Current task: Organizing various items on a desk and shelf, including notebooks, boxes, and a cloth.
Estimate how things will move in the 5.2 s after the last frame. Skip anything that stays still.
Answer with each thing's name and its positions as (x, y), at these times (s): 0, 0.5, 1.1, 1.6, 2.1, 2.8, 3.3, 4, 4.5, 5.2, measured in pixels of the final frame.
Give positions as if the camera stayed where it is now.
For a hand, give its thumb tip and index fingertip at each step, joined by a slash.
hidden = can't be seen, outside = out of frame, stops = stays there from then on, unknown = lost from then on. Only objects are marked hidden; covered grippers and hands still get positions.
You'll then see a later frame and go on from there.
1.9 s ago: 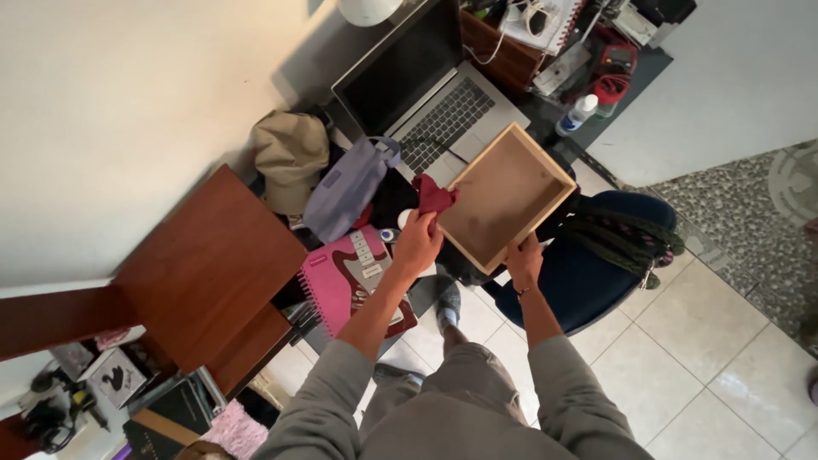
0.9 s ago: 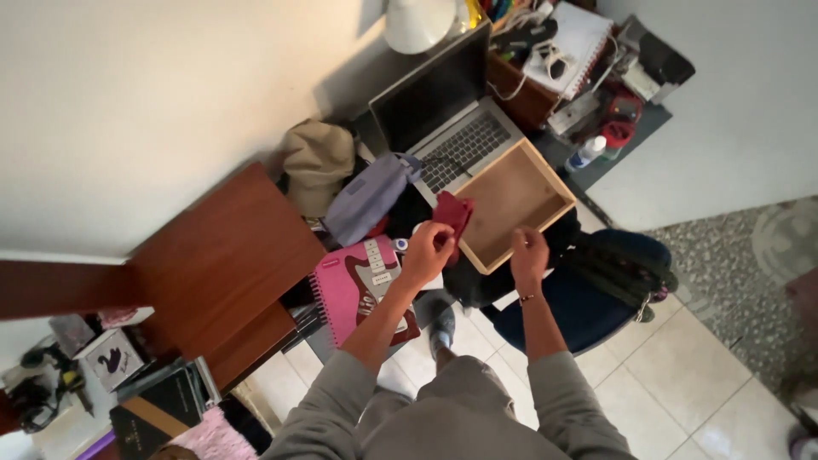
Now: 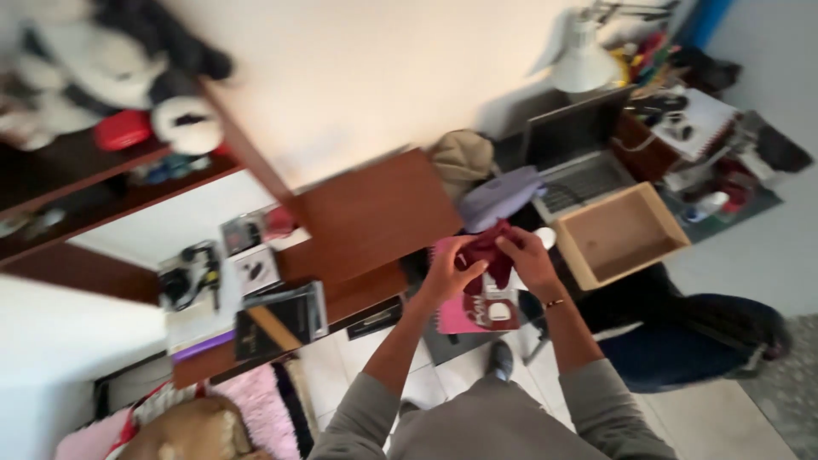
dark red cloth: (489, 252) (392, 286) (378, 258) (382, 207) (333, 214) (363, 204) (365, 253) (379, 192) (332, 206) (398, 198)
left hand: (484, 261)/(476, 235) (373, 279)/(374, 271) (354, 264)/(349, 256) (338, 265)/(325, 245) (334, 274)/(325, 250) (336, 286)/(332, 274) (340, 263)/(330, 249) (363, 260)/(340, 236) (362, 263)/(339, 241) (360, 266)/(346, 245)
right hand: (494, 240)/(494, 243) (395, 250)/(393, 247) (401, 248)/(395, 240) (358, 205)/(386, 182) (322, 217)/(315, 202) (337, 209)/(351, 177) (353, 267)/(346, 241) (357, 200)/(361, 176) (316, 216)/(311, 196) (378, 194)/(386, 169)

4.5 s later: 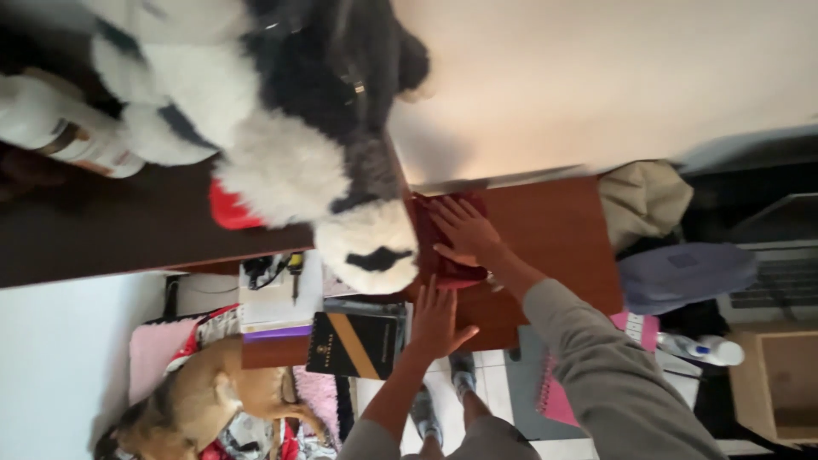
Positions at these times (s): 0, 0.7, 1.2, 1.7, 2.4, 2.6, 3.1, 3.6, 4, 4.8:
dark red cloth: (455, 238) (544, 253) (461, 291) (545, 320) (474, 233) (462, 246) (565, 230) (446, 275) (495, 325) (486, 230)
left hand: (477, 331)/(453, 285) (474, 331)/(460, 293) (447, 334)/(441, 314) (457, 333)/(448, 309) (448, 325)/(447, 309) (445, 320)/(445, 310) (450, 331)/(437, 299) (429, 337)/(423, 320) (450, 335)/(441, 306) (450, 329)/(439, 293)
right hand: (434, 247)/(432, 213) (518, 239)/(538, 208) (438, 315)/(437, 275) (524, 310)/(540, 275) (461, 254)/(468, 226) (446, 253)/(447, 221) (541, 227)/(562, 197) (414, 278)/(428, 244) (467, 331)/(477, 296) (462, 230)/(466, 199)

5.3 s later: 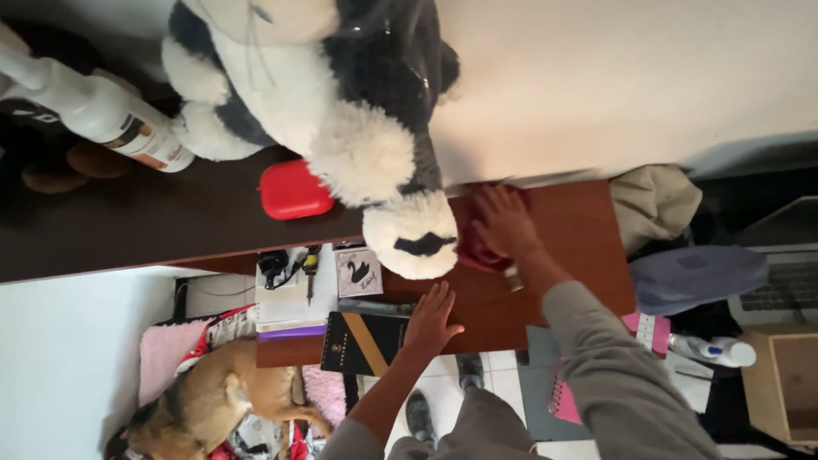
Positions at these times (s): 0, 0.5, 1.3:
dark red cloth: (491, 230) (574, 224) (452, 375)
left hand: (465, 327)/(453, 291) (464, 327)/(453, 297) (450, 379)/(448, 361)
right hand: (473, 222)/(476, 193) (554, 212)/(587, 196) (477, 338)/(468, 327)

